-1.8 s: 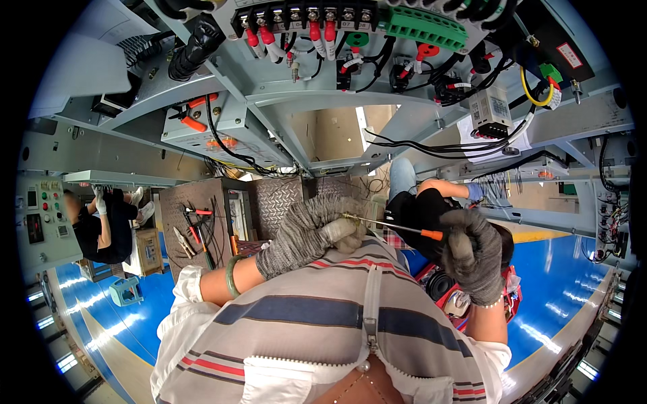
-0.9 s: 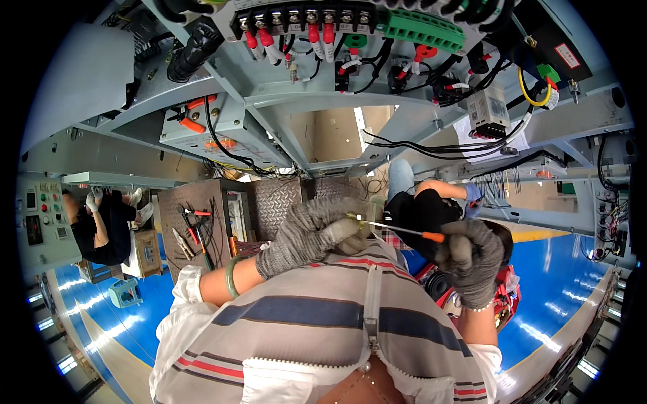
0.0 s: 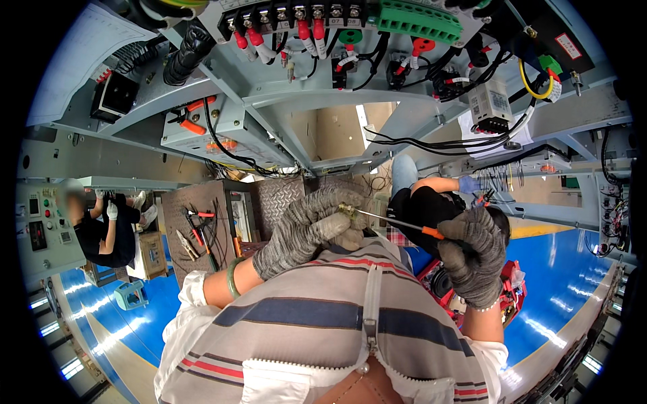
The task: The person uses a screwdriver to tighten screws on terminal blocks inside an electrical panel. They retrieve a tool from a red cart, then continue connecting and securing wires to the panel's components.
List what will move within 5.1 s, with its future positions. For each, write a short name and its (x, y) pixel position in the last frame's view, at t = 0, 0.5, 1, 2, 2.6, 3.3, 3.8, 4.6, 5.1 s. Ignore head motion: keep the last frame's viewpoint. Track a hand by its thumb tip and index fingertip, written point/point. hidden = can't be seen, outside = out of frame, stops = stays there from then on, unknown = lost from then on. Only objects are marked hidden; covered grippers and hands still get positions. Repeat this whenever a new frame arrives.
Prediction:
orange and green screwdriver: (430, 231) (428, 238) (427, 238) (385, 193) (398, 191) (446, 223) (436, 229) (430, 235) (435, 219)
small brass clamp with screw: (347, 209) (350, 215) (354, 213) (363, 218) (370, 220) (389, 226) (394, 219) (400, 222) (309, 170)
left hand: (344, 221)/(359, 207) (348, 225)/(360, 206) (351, 220)/(361, 208) (366, 230)/(374, 216) (366, 227)/(376, 213) (384, 233)/(392, 222) (393, 214)/(399, 231) (399, 234)/(405, 209) (314, 181)/(319, 163)
right hand: (439, 241)/(440, 228) (438, 250)/(435, 234) (440, 244)/(434, 236) (371, 212)/(374, 193) (379, 212)/(380, 193) (431, 234)/(416, 230) (416, 234)/(422, 214) (405, 236)/(416, 224) (415, 221)/(415, 217)

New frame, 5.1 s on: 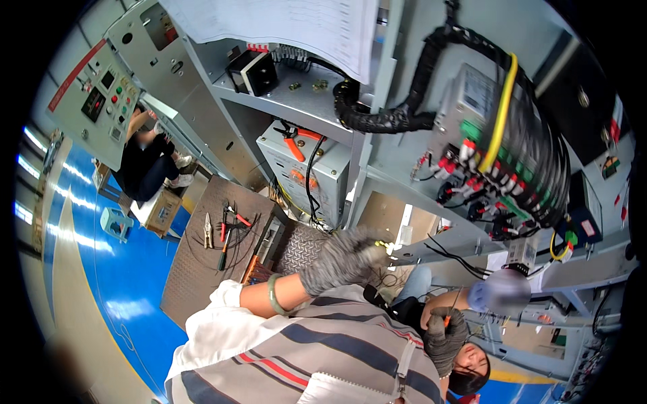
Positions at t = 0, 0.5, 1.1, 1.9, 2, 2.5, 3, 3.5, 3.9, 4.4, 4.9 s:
orange and green screwdriver: (447, 321) (423, 320) (421, 341) (427, 347) (426, 347) (424, 355) (402, 365) (397, 385) outside hidden hidden
small brass clamp with screw: (382, 244) (399, 274) (428, 299) hidden hidden hidden hidden hidden hidden hidden hidden
left hand: (382, 254)/(390, 243) (395, 274)/(404, 269) (423, 304)/(430, 297) (434, 292)/(436, 291) (434, 295)/(437, 293) (424, 315)/(431, 315) (422, 346)/(410, 348) (410, 366)/(400, 360) (386, 399)/(376, 390) (362, 382)/(357, 374) (371, 374)/(367, 366)
right hand: (432, 317)/(432, 315) (415, 327)/(410, 318) (418, 348)/(424, 340) (419, 353)/(425, 348) (419, 353)/(425, 348) (416, 361)/(422, 355) (394, 368)/(400, 366) (391, 385)/(403, 385) outside (305, 377)/(300, 378) (309, 375)/(301, 374)

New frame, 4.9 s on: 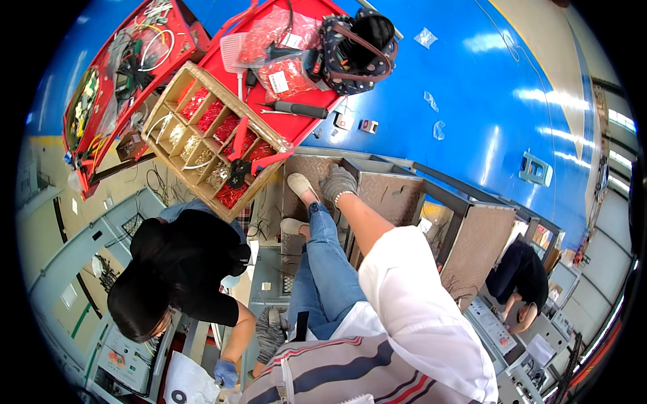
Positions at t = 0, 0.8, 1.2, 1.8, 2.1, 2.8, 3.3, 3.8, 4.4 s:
orange and green screwdriver: hidden hidden hidden (293, 16) (299, 30) (311, 25) (305, 27) (306, 28) (300, 29)
left hand: (256, 304)/(266, 304) (287, 296)/(293, 300) (299, 283)/(302, 283) (321, 33)/(295, 27) (317, 38)/(303, 36) (326, 26)/(326, 28) (321, 26)/(323, 27) (325, 27)/(326, 28) (317, 29)/(316, 32)
right hand: (320, 179)/(331, 167) (310, 155)/(302, 137) (305, 158)/(300, 138) (294, 81)/(296, 77) (314, 73)/(310, 69) (347, 33)/(353, 30) (347, 44)/(349, 39) (359, 47)/(357, 43) (330, 29)/(334, 26)

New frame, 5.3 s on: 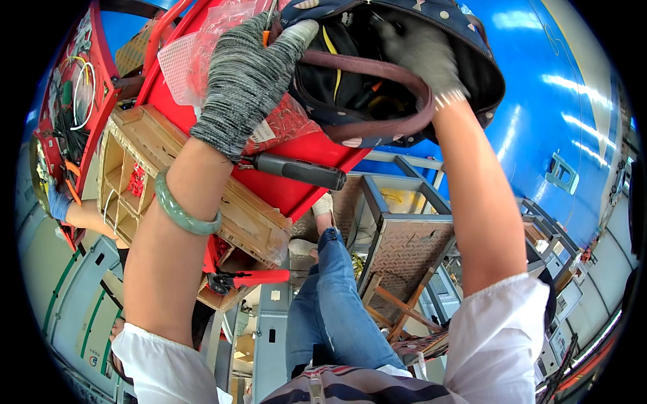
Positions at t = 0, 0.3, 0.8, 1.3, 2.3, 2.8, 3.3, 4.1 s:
orange and green screwdriver: (266, 36) (254, 54) (260, 379) outside outside outside outside outside
small silver clamp with screw: hidden (489, 133) (347, 398) outside outside outside outside outside
navy polka-dot tool bag: (392, 69) (399, 69) (405, 84) (405, 84) hidden hidden hidden hidden
left hand: (310, 32)/(311, 26) (304, 42)/(287, 41) (254, 371)/(302, 348) outside outside outside outside outside
right hand: (383, 32)/(389, 26) (487, 144)/(485, 131) (305, 380)/(293, 368) outside outside outside outside outside

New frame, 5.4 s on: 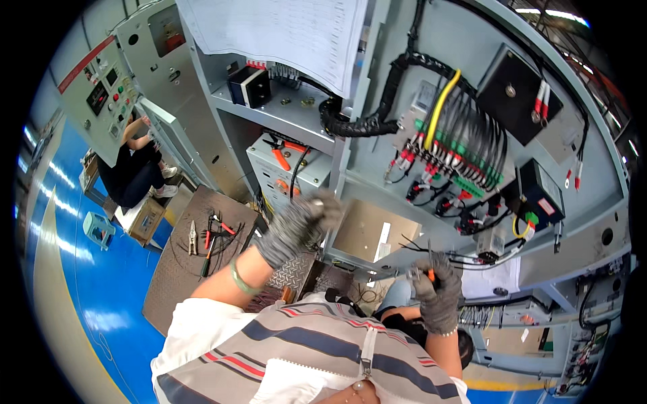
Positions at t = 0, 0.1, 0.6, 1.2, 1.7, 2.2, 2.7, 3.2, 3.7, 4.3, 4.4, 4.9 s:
orange and green screwdriver: (431, 274) (432, 272) (444, 282) (466, 259) (454, 278) (450, 281) (452, 283) (461, 278) (565, 149) (541, 107) (543, 108) (544, 103)
small silver clamp with screw: (412, 274) (413, 271) (427, 281) (450, 253) (441, 269) (437, 273) (437, 272) (446, 270) (547, 124) (531, 94) (533, 93) (532, 88)
left hand: (344, 220)/(352, 216) (310, 184)/(318, 175) (309, 118)/(312, 104) (306, 123)/(303, 109) (439, 266)/(441, 262) (435, 271)/(436, 269) (437, 269)/(439, 269) (442, 264)/(446, 263) (440, 66)/(471, 6) (444, 79)/(505, 45) (454, 89)/(508, 42) (492, 80)/(546, 46)
right hand: (409, 268)/(412, 257) (415, 273)/(416, 263) (427, 282)/(428, 274) (449, 258)/(455, 246) (442, 275)/(455, 259) (432, 280)/(448, 268) (438, 282)/(448, 272) (443, 277)/(456, 262) (551, 138)/(550, 128) (528, 99)/(541, 93) (530, 98)/(542, 94) (532, 93)/(541, 89)

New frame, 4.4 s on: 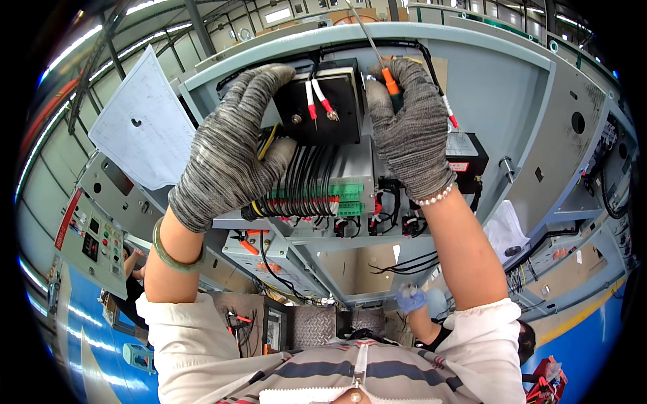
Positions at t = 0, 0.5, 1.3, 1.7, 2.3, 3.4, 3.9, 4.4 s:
orange and green screwdriver: (389, 81) (387, 75) (379, 72) (396, 74) (484, 177) (416, 112) (411, 111) (400, 111)
small silver clamp with screw: (368, 79) (364, 74) (355, 73) (364, 75) hidden hidden hidden hidden
left hand: (285, 146)/(289, 70) (301, 115)/(307, 40) (351, 88)/(373, 63) (360, 75)/(372, 69) (364, 70)/(366, 62) (360, 68)/(369, 58) (365, 63)/(369, 57) (367, 65)/(376, 58)
right hand: (365, 87)/(382, 68) (365, 80)/(377, 65) (356, 80)/(374, 68) (378, 80)/(394, 65) (490, 173)/(483, 141) (442, 138)/(426, 112) (436, 137)/(423, 115) (424, 137)/(410, 112)

